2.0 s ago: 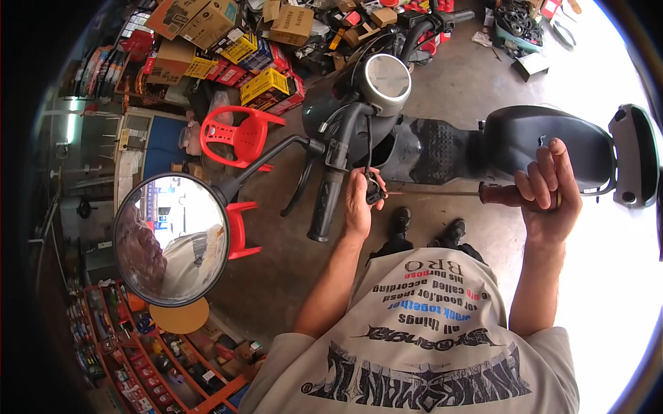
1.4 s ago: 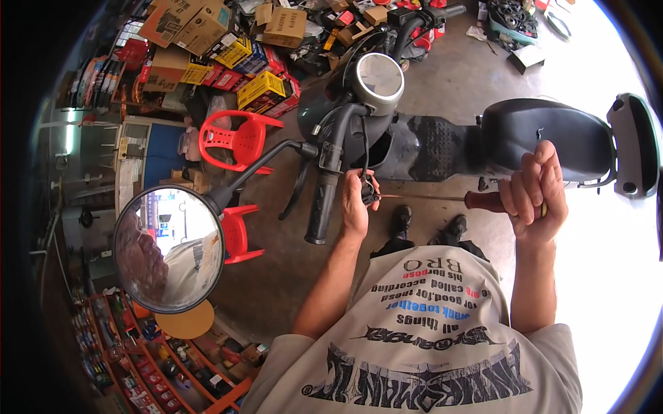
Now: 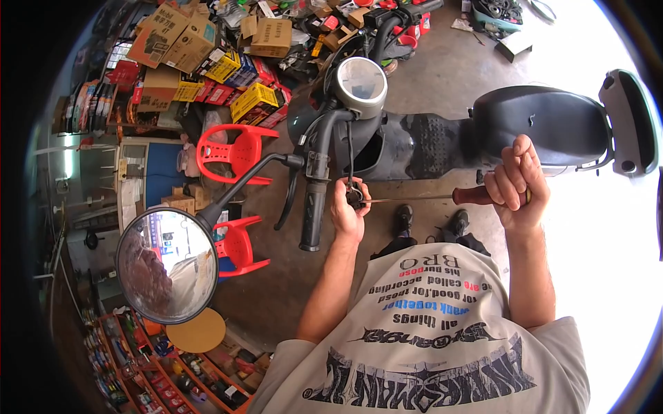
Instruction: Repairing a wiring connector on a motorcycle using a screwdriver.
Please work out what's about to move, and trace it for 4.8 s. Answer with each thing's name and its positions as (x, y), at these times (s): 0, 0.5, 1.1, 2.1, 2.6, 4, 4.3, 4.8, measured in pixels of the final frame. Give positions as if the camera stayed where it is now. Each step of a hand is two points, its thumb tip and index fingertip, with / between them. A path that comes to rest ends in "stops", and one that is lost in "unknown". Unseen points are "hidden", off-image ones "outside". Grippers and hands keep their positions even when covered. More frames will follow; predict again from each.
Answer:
long screwdriver with red handle: (448, 197) (448, 200) (445, 202) (457, 197) (454, 200) (447, 214) (452, 213) (454, 201)
right hand: (529, 152)/(522, 151) (534, 159)/(525, 158) (528, 161)/(520, 159) (548, 157)/(537, 155) (505, 197)/(497, 193) (486, 225)/(482, 215) (492, 223)/(486, 213) (493, 204)/(492, 204)

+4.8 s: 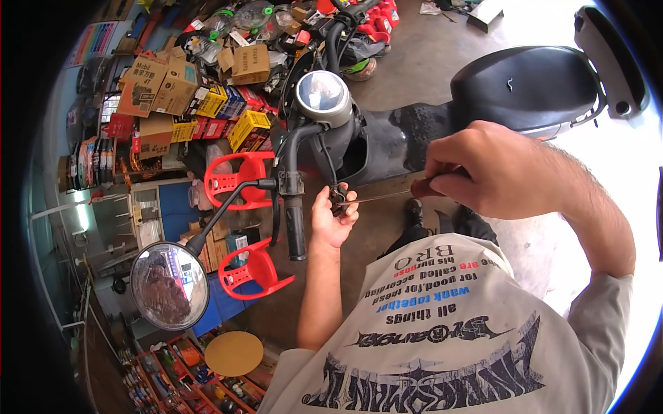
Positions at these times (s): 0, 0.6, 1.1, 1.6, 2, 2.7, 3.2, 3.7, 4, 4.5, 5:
long screwdriver with red handle: (409, 190) (409, 181) (446, 193) (443, 184) (435, 174) (430, 195) (438, 205) (434, 206) (432, 213) (429, 214) (425, 202)
small black wired switch connector: (339, 201) (340, 201) (349, 198) (354, 188) (349, 188) (346, 190) (360, 191) (358, 192) (354, 192) (352, 187) (355, 185)
left hand: (328, 186)/(343, 187) (328, 187)/(344, 187) (332, 183)/(353, 176) (330, 172)/(359, 169) (325, 174)/(358, 172) (324, 175)/(357, 170) (334, 181)/(357, 169) (339, 185)/(358, 171) (332, 184)/(356, 170) (333, 176)/(359, 167) (332, 172)/(359, 166)
right hand: (451, 184)/(454, 184) (449, 172)/(457, 173) (486, 199)/(476, 192) (461, 191)/(455, 184) (457, 174)/(452, 169) (446, 201)/(446, 198) (452, 214)/(454, 213) (447, 212)/(450, 213) (445, 219)/(449, 220) (441, 223)/(445, 228) (441, 207)/(441, 208)

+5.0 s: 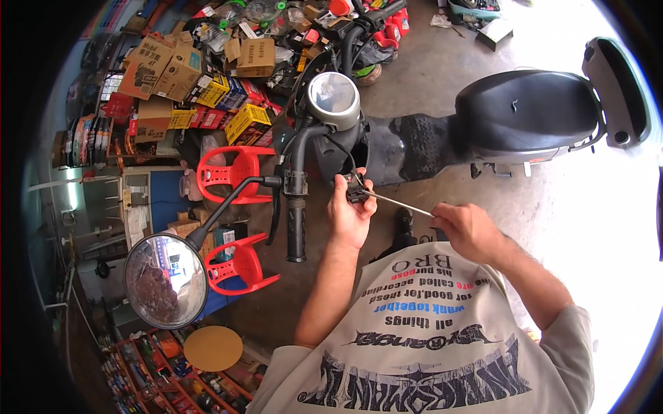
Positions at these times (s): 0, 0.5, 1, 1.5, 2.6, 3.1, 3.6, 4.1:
long screwdriver with red handle: (426, 213) (427, 221) (442, 215) (377, 184) (381, 185) (382, 186) (381, 188) (387, 180)
left hand: (336, 176)/(362, 172) (337, 179)/(363, 170) (342, 184)/(363, 174) (342, 186)/(365, 176) (342, 189)/(362, 178) (344, 187)/(363, 178) (343, 190)/(361, 175) (350, 192)/(360, 174)
right hand: (441, 220)/(441, 220) (438, 229)/(436, 233) (452, 223)/(456, 225) (378, 203)/(372, 187) (375, 193)/(370, 191) (374, 190)/(370, 188) (375, 194)/(374, 190) (382, 202)/(386, 187)

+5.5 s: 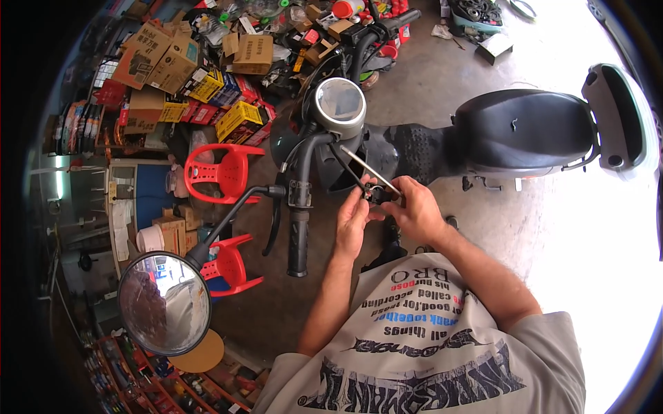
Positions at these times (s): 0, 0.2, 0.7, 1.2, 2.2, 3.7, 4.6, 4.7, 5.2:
long screwdriver with red handle: (395, 190) (400, 182) (395, 186) (394, 189) (382, 195) (374, 194) (382, 202) (382, 203) (389, 200)
small black wired switch connector: (378, 195) (376, 195) (374, 197) (374, 203) (366, 210) stops
left hand: (364, 197)/(366, 178) (369, 200)/(367, 179) (368, 200)/(368, 181) (362, 200)/(369, 184) (349, 201)/(367, 191) stops
right hand: (388, 206)/(396, 190) (389, 208)/(394, 194) (388, 207)/(394, 195) (385, 213)/(390, 202) (379, 215)/(374, 199) (368, 228)/(365, 202) (377, 217)/(370, 206) stops

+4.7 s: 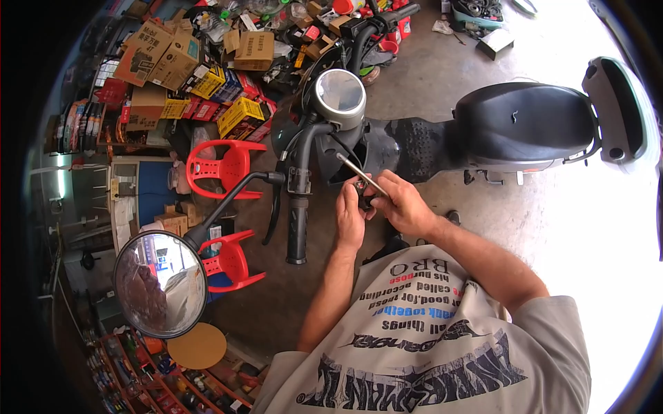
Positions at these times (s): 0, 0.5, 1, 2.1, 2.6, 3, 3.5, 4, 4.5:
long screwdriver with red handle: (381, 191) (388, 189) (394, 190) (400, 185) (402, 182) (408, 176) (399, 183) (389, 188) (386, 192)
small black wired switch connector: (365, 199) (367, 198) (367, 198) (368, 197) (373, 194) (381, 190) (376, 189) stops
left hand: (347, 185)/(367, 178) (346, 188)/(366, 178) (346, 191)/(362, 177) (350, 191)/(363, 177) (360, 189)/(366, 175) (369, 189)/(369, 173) (371, 188)/(371, 172) (371, 192)/(369, 175) (372, 194)/(367, 175)
right hand: (377, 203)/(371, 195) (379, 202)/(374, 196) (381, 203)/(377, 197) (383, 204)/(383, 194) (386, 203)/(393, 194) (392, 193)/(397, 186) (391, 198)/(395, 186) (388, 196)/(390, 185) (386, 199)/(390, 185)

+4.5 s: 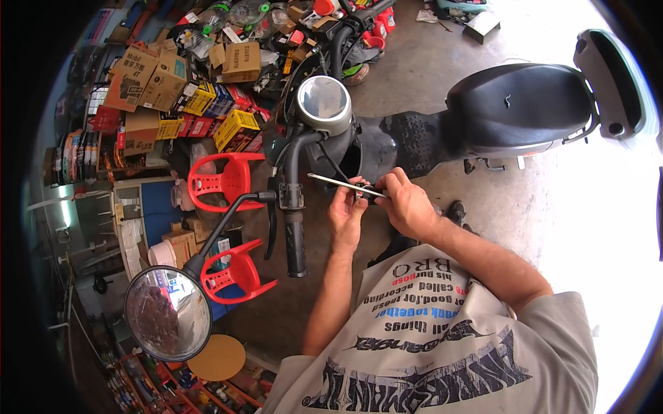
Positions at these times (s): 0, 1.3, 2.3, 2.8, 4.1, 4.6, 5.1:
long screwdriver with red handle: (381, 195) (381, 175) (381, 187) (387, 174) (383, 191) (386, 185) (387, 187)
left hand: (367, 198)/(361, 180) (371, 195)/(365, 176) (362, 191)/(367, 180) (354, 180)/(367, 185) (358, 203)/(361, 180) (358, 206)/(360, 182) (363, 205)/(361, 179)
right hand: (382, 202)/(384, 188) (383, 199)/(386, 183) (384, 192)/(383, 184) (379, 181)/(384, 181) (371, 204)/(375, 196) (376, 209)/(368, 197) (376, 201)/(373, 193)

